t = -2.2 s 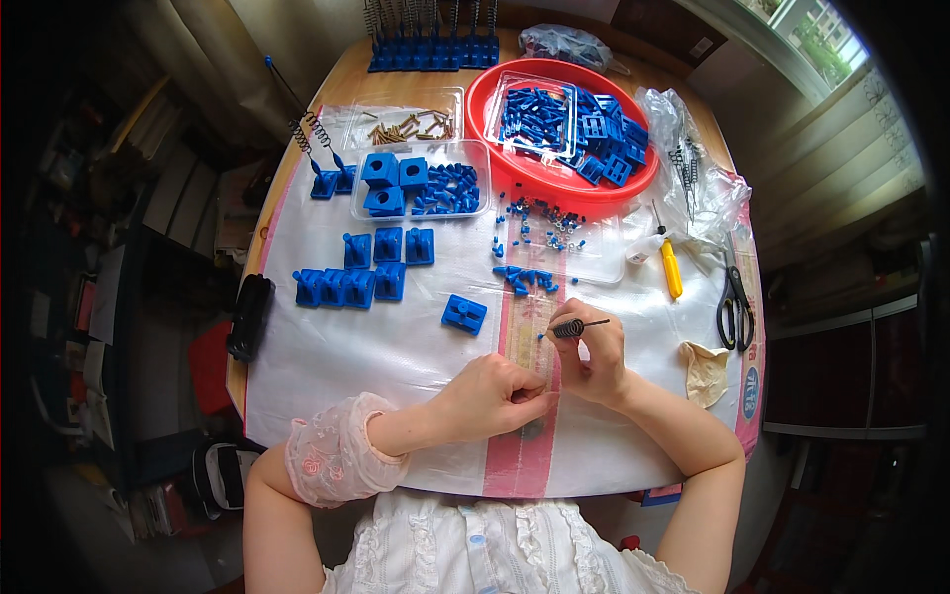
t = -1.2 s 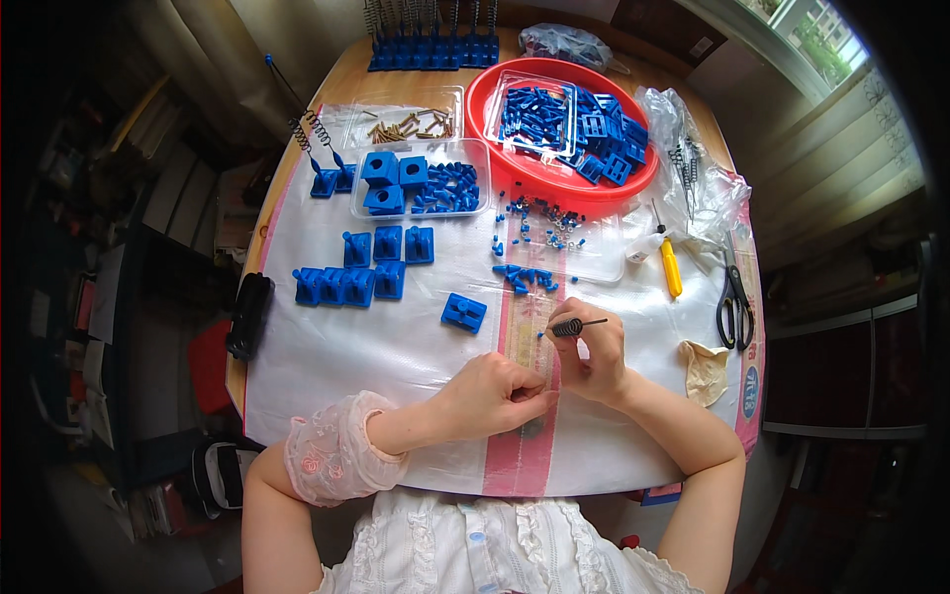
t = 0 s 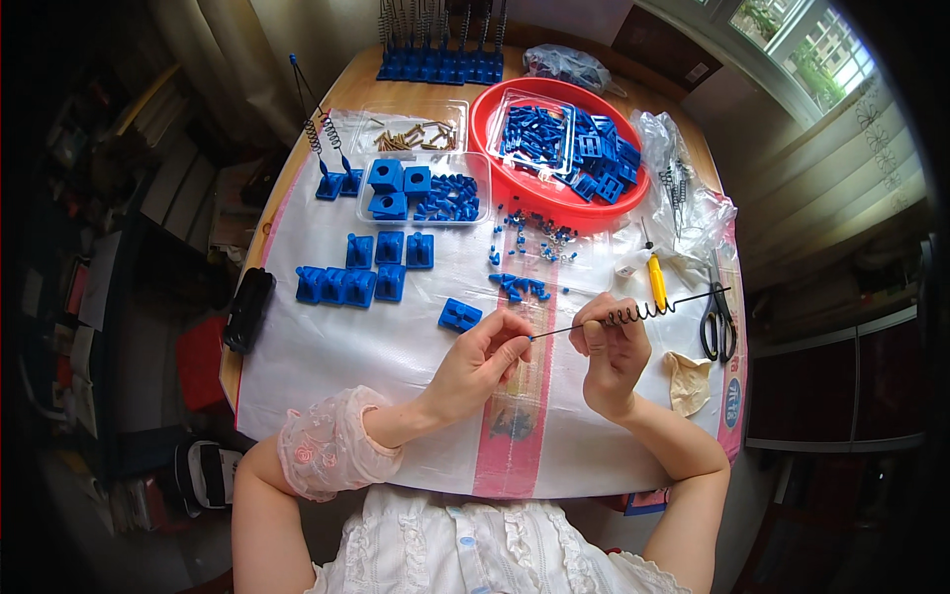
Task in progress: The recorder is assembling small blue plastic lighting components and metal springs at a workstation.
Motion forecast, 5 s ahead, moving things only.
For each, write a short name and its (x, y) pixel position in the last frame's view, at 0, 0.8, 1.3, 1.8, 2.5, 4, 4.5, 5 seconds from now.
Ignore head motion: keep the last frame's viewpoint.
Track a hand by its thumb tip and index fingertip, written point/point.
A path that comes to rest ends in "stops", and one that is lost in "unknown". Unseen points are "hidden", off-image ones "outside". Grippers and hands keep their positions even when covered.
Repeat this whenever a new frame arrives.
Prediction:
black coiled spring rod with blue tip: (635, 313) (645, 316) (647, 315) (646, 317) (627, 280) (603, 308) (581, 327) (581, 330)
left hand: (527, 342)/(531, 339) (524, 339)/(528, 337) (527, 339)/(530, 337) (526, 339)/(528, 338) (541, 370)/(545, 367) (510, 298)/(511, 291) (497, 299)/(511, 287) (499, 302)/(515, 289)

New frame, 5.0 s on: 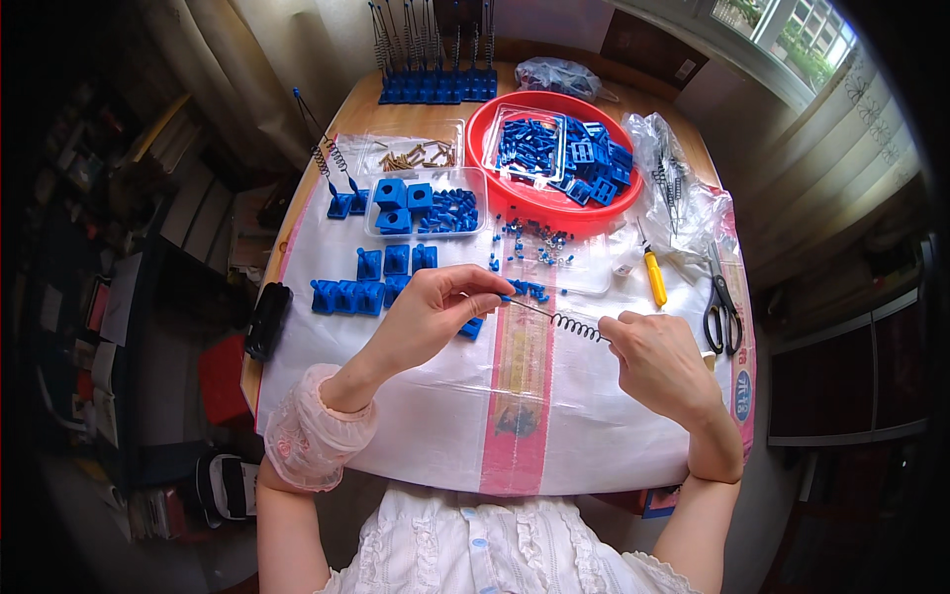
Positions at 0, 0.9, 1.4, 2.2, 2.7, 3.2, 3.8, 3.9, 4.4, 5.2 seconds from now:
black coiled spring rod with blue tip: (576, 327) (575, 327) (573, 330) (571, 298) (599, 280) (564, 279) (557, 278) stops
small blue plastic cone sleeve: (503, 298) (496, 299) (495, 301) (534, 273) (623, 245) (576, 241) (569, 241) stops
left hand: (496, 304)/(510, 290) (485, 302)/(502, 292) (490, 312)/(503, 298) (493, 282)/(487, 263) (394, 247)/(414, 311) (418, 255)/(430, 315) (440, 262)/(439, 262) (441, 263)/(440, 261) (442, 268)/(435, 283) (445, 270)/(437, 282)
right hand: (627, 347)/(624, 346) (630, 350)/(624, 345) (631, 354)/(622, 346) (614, 331)/(614, 325) (563, 322)/(570, 328) (546, 326)/(553, 332) (543, 325)/(539, 327) stops

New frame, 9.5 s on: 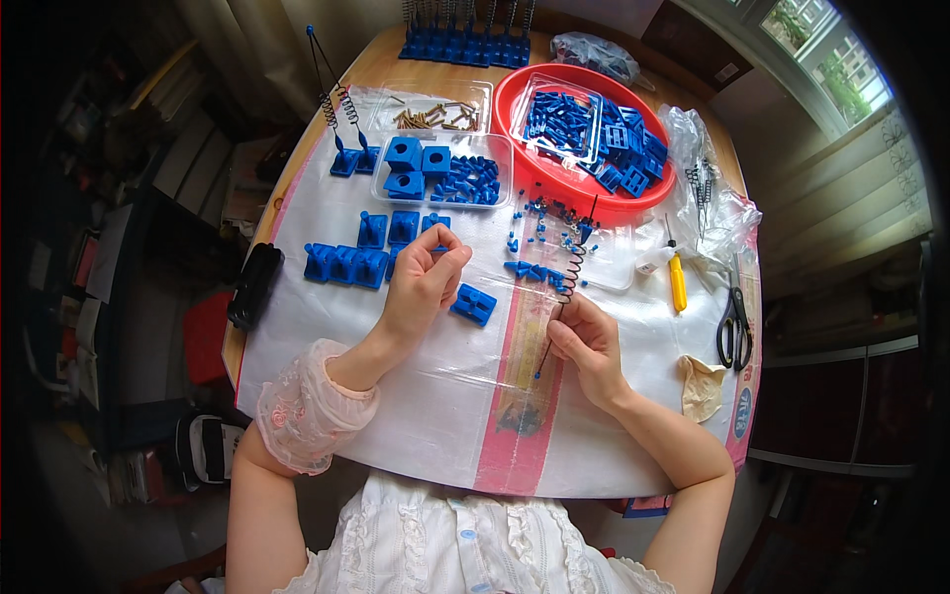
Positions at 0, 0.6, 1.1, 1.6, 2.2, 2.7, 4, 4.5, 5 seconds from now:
black coiled spring rod with blue tip: (573, 273) (572, 274) (570, 273) (560, 271) (590, 330) (584, 324) stops
small blue plastic cone sleeve: (586, 232) (585, 233) (578, 232) (556, 228) (556, 319) (554, 310) stops
small white glue bottle: (647, 263) (647, 263) (647, 263) (647, 263) (647, 263) (647, 263) (641, 312) (626, 322) (617, 329)
left hand: (467, 247)/(457, 258) (465, 246)/(455, 258) (464, 244)/(452, 257) (471, 247)/(460, 259) (471, 247)/(462, 256) (471, 325)/(474, 287) (478, 304)/(488, 292) stops
right hand: (551, 325)/(558, 331) (551, 324)/(559, 332) (550, 324)/(559, 332) (562, 329)/(570, 330) (635, 346)/(638, 348) (655, 337)/(672, 329) (623, 318)/(645, 317) (610, 331)/(628, 328) (599, 338)/(619, 333)

